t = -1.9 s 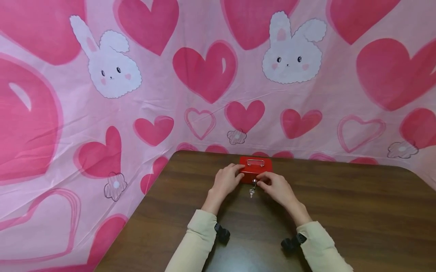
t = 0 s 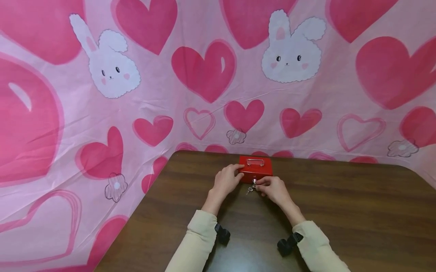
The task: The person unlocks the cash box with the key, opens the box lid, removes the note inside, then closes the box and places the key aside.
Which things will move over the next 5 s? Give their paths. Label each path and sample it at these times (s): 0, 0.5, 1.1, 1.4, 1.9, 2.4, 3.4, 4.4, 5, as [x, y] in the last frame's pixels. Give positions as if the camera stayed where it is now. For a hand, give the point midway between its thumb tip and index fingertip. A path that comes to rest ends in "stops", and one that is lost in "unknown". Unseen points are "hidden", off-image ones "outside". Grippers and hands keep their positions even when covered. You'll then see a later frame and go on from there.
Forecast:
right hand: [257, 187] [257, 187] [264, 174] [273, 168] [273, 172] [271, 176] [271, 176] [272, 169] [271, 164]

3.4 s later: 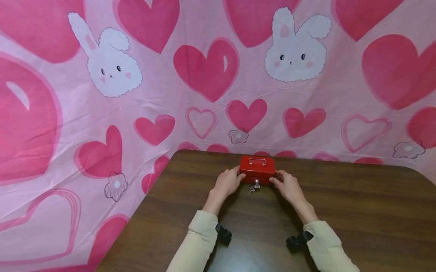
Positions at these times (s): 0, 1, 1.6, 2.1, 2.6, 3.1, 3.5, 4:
right hand: [274, 177] [274, 170] [274, 165] [274, 157] [274, 150] [273, 149] [273, 152] [280, 162]

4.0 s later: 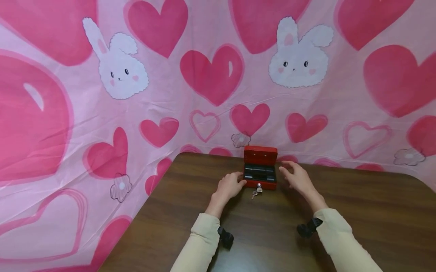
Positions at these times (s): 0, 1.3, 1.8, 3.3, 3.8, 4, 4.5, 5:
black plastic coin tray: [260, 174] [260, 174] [260, 173] [272, 170] [281, 170] [286, 169] [295, 171] [296, 174]
right hand: [283, 166] [275, 178] [274, 178] [286, 176] [298, 176] [302, 175] [312, 177] [313, 180]

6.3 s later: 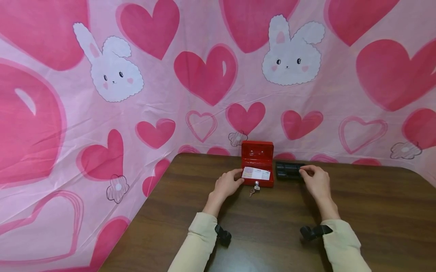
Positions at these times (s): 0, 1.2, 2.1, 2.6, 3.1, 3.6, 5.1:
folded pink banknote: [256, 174] [256, 174] [256, 174] [252, 172] [251, 171] [252, 170] [273, 168]
right hand: [303, 170] [282, 170] [269, 173] [262, 175] [258, 174] [259, 170] [284, 165]

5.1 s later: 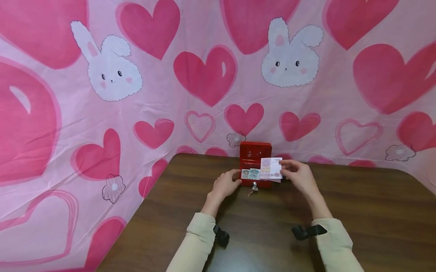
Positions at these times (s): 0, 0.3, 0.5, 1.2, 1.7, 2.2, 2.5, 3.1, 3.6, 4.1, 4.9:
folded pink banknote: [271, 169] [273, 172] [273, 174] [279, 181] [282, 185] [285, 191] [284, 193] stops
right hand: [282, 167] [283, 168] [284, 168] [290, 175] [293, 180] [297, 187] [297, 190] [297, 185] [285, 180] [278, 175] [264, 179]

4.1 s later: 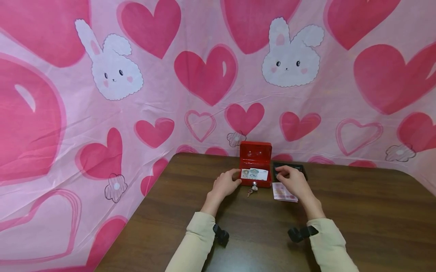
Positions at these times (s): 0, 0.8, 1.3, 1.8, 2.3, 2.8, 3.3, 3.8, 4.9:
folded green and white banknote: [258, 174] [258, 174] [257, 173] [256, 173] [251, 171] [249, 171] [251, 165] [269, 163] [293, 173]
right hand: [278, 173] [265, 178] [258, 180] [258, 180] [254, 174] [254, 172] [258, 166] [279, 165] [306, 172]

